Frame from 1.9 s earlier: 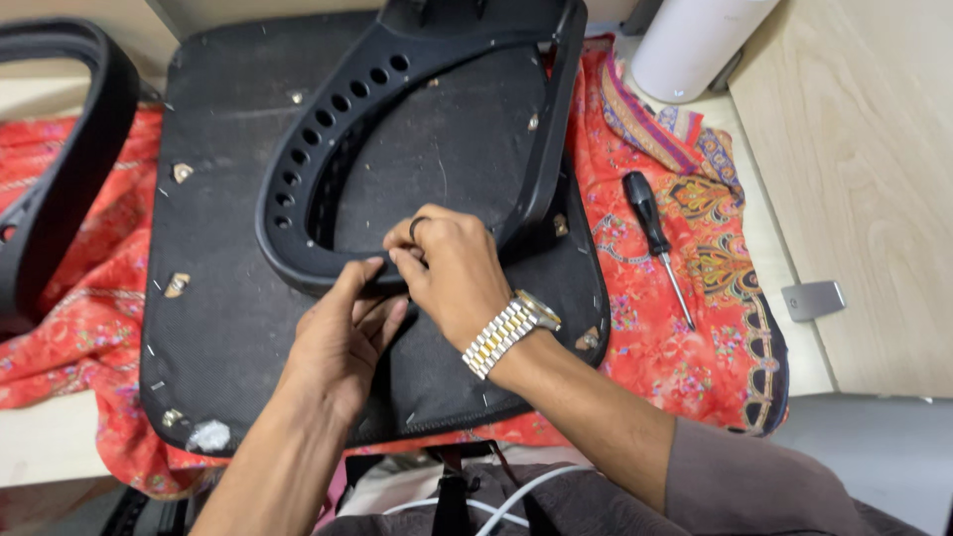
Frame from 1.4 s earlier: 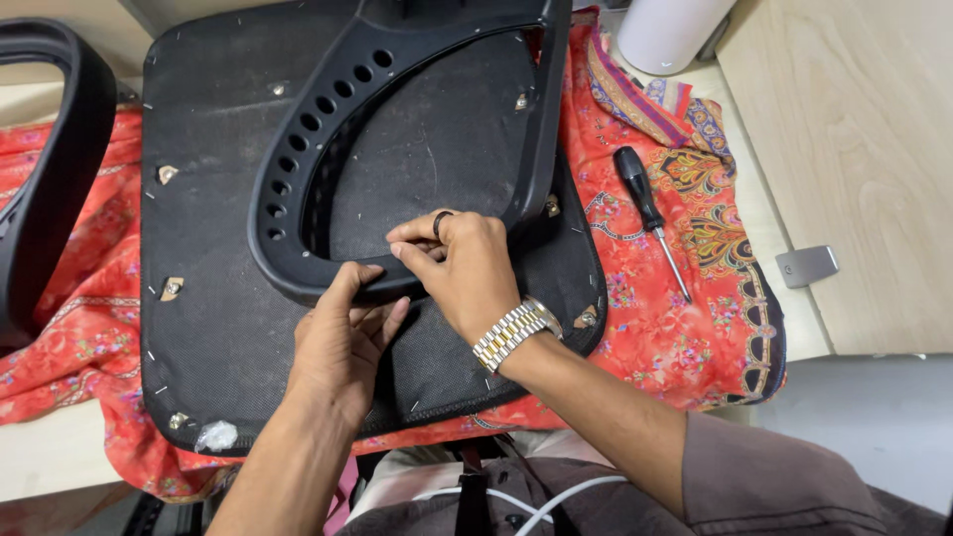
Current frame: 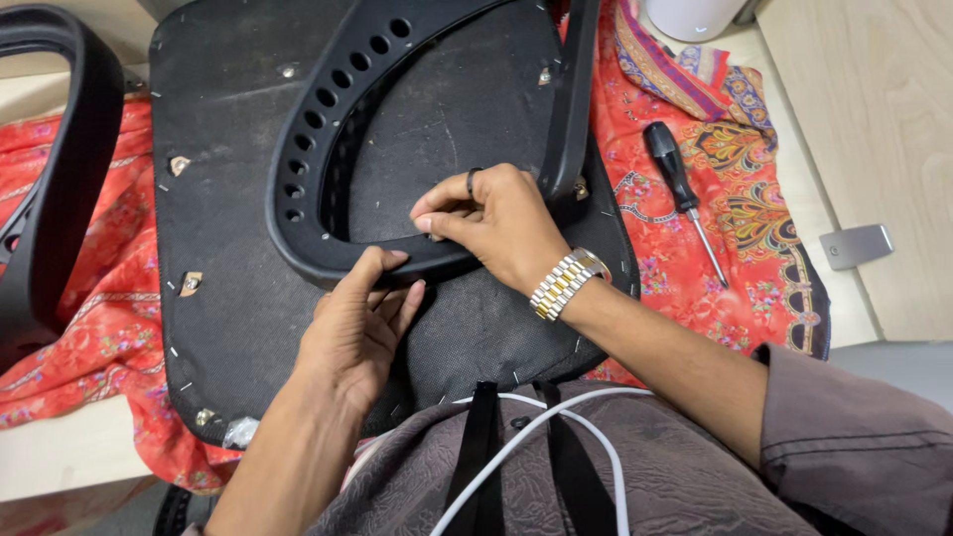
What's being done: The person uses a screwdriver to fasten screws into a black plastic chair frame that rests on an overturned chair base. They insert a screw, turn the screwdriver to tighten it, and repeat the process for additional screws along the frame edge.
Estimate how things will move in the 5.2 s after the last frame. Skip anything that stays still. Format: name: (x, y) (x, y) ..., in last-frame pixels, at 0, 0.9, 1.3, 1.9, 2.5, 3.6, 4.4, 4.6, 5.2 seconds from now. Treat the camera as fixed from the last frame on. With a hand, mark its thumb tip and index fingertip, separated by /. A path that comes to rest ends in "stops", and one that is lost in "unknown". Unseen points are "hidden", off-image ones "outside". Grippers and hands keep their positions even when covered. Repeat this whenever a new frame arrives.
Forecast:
black-handled screwdriver: (685, 199) (685, 199) (685, 199) (685, 199) (685, 199) (496, 126) (497, 137) (498, 135) (504, 132)
left hand: (389, 255)/(399, 262) (385, 252)/(401, 265) (386, 254)/(399, 264) (386, 254)/(399, 264) (387, 255)/(389, 264) (410, 247)/(391, 253) stops
right hand: (424, 220)/(419, 210) (448, 239)/(430, 228) (450, 250)/(424, 238) (456, 256)/(425, 243) (662, 90)/(666, 89) (470, 134)/(480, 133) (474, 146)/(478, 148) (477, 147)/(483, 150) (483, 146)/(489, 148)

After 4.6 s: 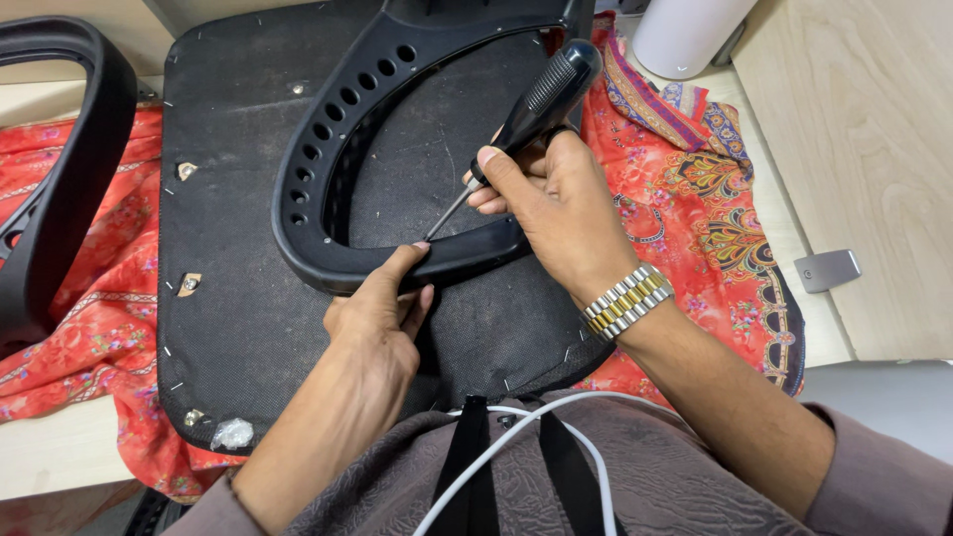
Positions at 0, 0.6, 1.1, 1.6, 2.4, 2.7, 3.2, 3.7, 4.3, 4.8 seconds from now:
black-handled screwdriver: (508, 143) (514, 140) (503, 137) (496, 134) (457, 124) (460, 111) (449, 88) (438, 96) (422, 84) (423, 125)
left hand: (418, 241)/(395, 260) (418, 243)/(397, 258) (420, 242)/(399, 256) (422, 243)/(401, 256) (366, 266)/(358, 257) (424, 230)/(415, 219) (441, 229)/(426, 225) (435, 243)/(421, 228) (441, 235)/(424, 232) (439, 241)/(420, 237)
right hand: (488, 151)/(493, 156) (494, 151)/(499, 154) (481, 153)/(489, 152) (472, 150)/(481, 155) (413, 155)/(460, 154) (417, 152)/(465, 157) (422, 125)/(409, 96) (412, 150)/(421, 142) (406, 133)/(392, 110) (401, 181)/(438, 148)

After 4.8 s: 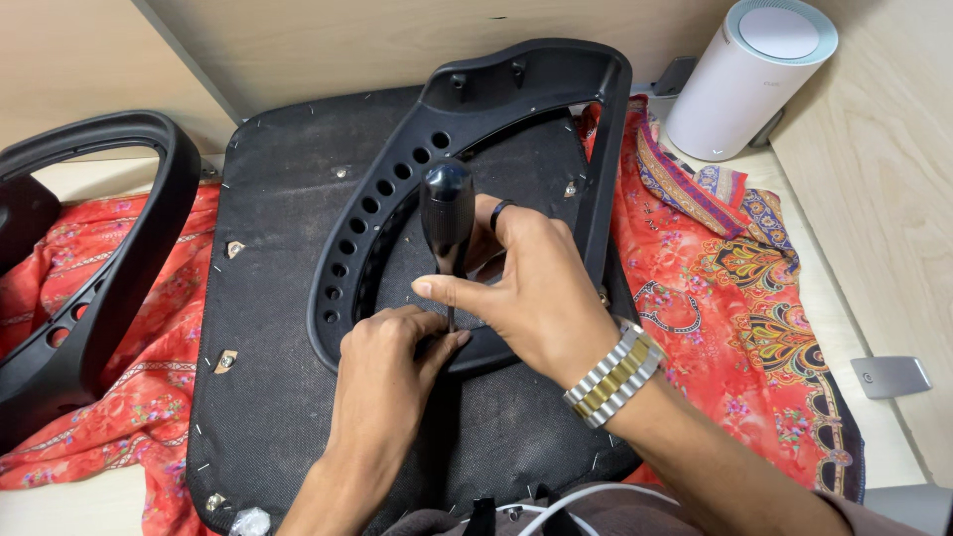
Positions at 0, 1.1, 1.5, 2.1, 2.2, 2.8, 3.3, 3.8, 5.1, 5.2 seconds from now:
black-handled screwdriver: (448, 247) (459, 234) (450, 232) (466, 237) (467, 236) (482, 239) (487, 225) (470, 231) (481, 233) (478, 231)
left hand: (462, 338)/(444, 331) (464, 335)/(451, 324) (465, 329)/(454, 316) (466, 327)/(458, 314) (465, 331)/(457, 315) (469, 332)/(454, 332) stops
right hand: (427, 291)/(463, 257) (440, 280)/(445, 259) (426, 275)/(451, 262) (449, 279)/(432, 259) (448, 281)/(437, 265) (447, 274)/(466, 267) (473, 264)/(461, 243) (448, 270)/(459, 242) (452, 269)/(465, 242) (452, 270)/(468, 247)

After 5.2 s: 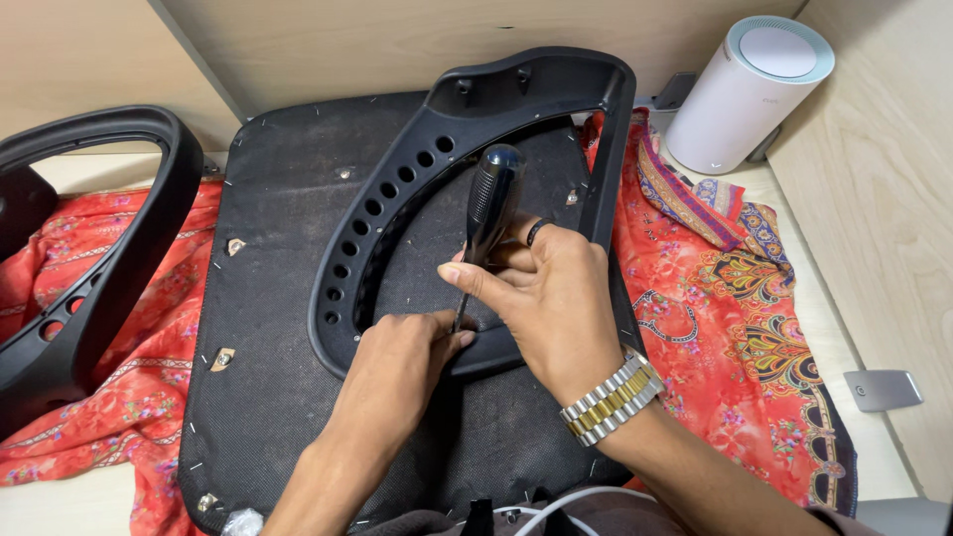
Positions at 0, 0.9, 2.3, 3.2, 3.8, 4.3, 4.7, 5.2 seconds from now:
black-handled screwdriver: (481, 237) (477, 243) (478, 244) (482, 241) (463, 243) stops
left hand: (470, 334)/(457, 339) (463, 343)/(456, 314) (472, 341)/(452, 334) (473, 342)/(450, 326) (472, 344)/(448, 334) (471, 341)/(450, 326) (474, 343)/(439, 348) (474, 343)/(436, 358)
right hand: (455, 275)/(470, 252) (462, 285)/(450, 268) (465, 285)/(449, 256) (448, 272)/(471, 253) (457, 286)/(445, 260) (448, 283)/(454, 250) (449, 274)/(455, 252) (446, 284)/(439, 272)

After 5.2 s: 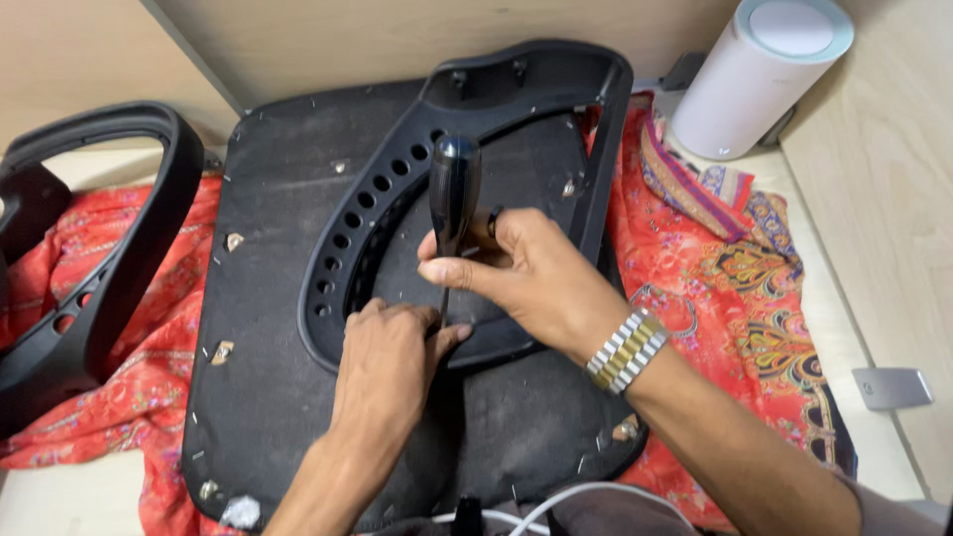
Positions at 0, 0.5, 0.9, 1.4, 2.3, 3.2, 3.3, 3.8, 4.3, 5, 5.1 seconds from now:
black-handled screwdriver: (450, 229) (452, 234) (465, 232) (469, 234) (455, 247) (466, 249) (463, 252) (453, 250) (447, 245) (434, 239) (442, 236)
left hand: (468, 330)/(431, 346) (462, 339)/(445, 324) (464, 340)/(440, 336) (460, 335)/(441, 322) (468, 341)/(446, 334) (465, 341)/(460, 305) (466, 336)/(457, 296) (464, 336)/(440, 330) (465, 335)/(450, 320) (460, 330)/(428, 321) (458, 330)/(428, 326)
right hand: (431, 272)/(426, 260) (436, 276)/(433, 267) (450, 282)/(446, 268) (441, 276)/(449, 263) (452, 291)/(426, 277) (448, 294)/(443, 277) (446, 294)/(441, 273) (445, 291)/(431, 269) (440, 291)/(427, 267) (429, 284)/(418, 263) (429, 283)/(423, 261)

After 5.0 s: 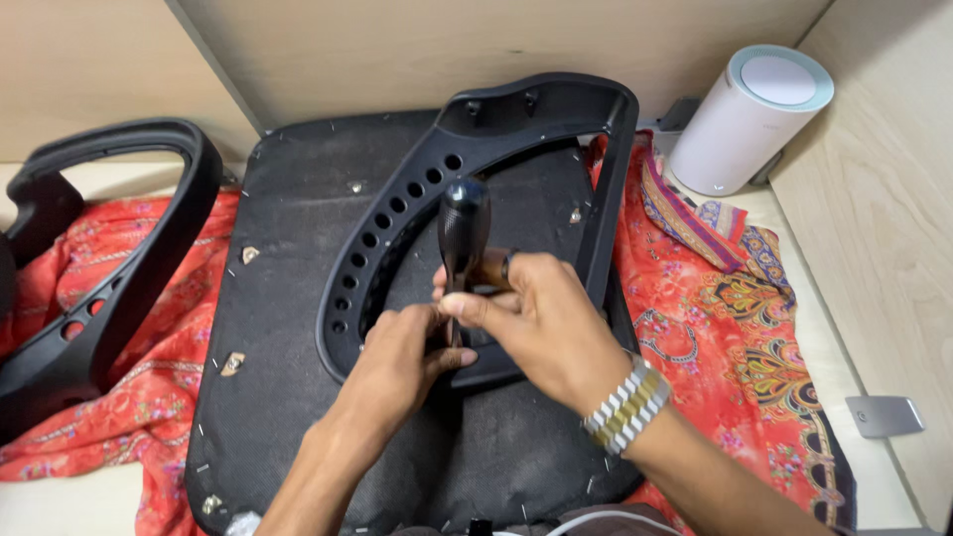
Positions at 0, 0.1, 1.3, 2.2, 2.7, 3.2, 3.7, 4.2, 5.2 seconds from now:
black-handled screwdriver: (459, 261) (467, 258) (481, 252) (483, 253) (463, 252) stops
left hand: (472, 350)/(442, 339) (470, 350)/(441, 345) (481, 345)/(465, 353) (478, 351)/(463, 344) (474, 342)/(458, 346) (473, 347)/(465, 338) (470, 346)/(462, 340) (477, 349)/(462, 345) (471, 351)/(457, 348)
right hand: (452, 303)/(441, 282) (453, 302)/(446, 281) (465, 297)/(452, 283) (450, 293)/(466, 280) (459, 281)/(440, 242) (454, 300)/(454, 272) (438, 293)/(457, 270) (457, 276)/(446, 224) (439, 287)/(458, 247)

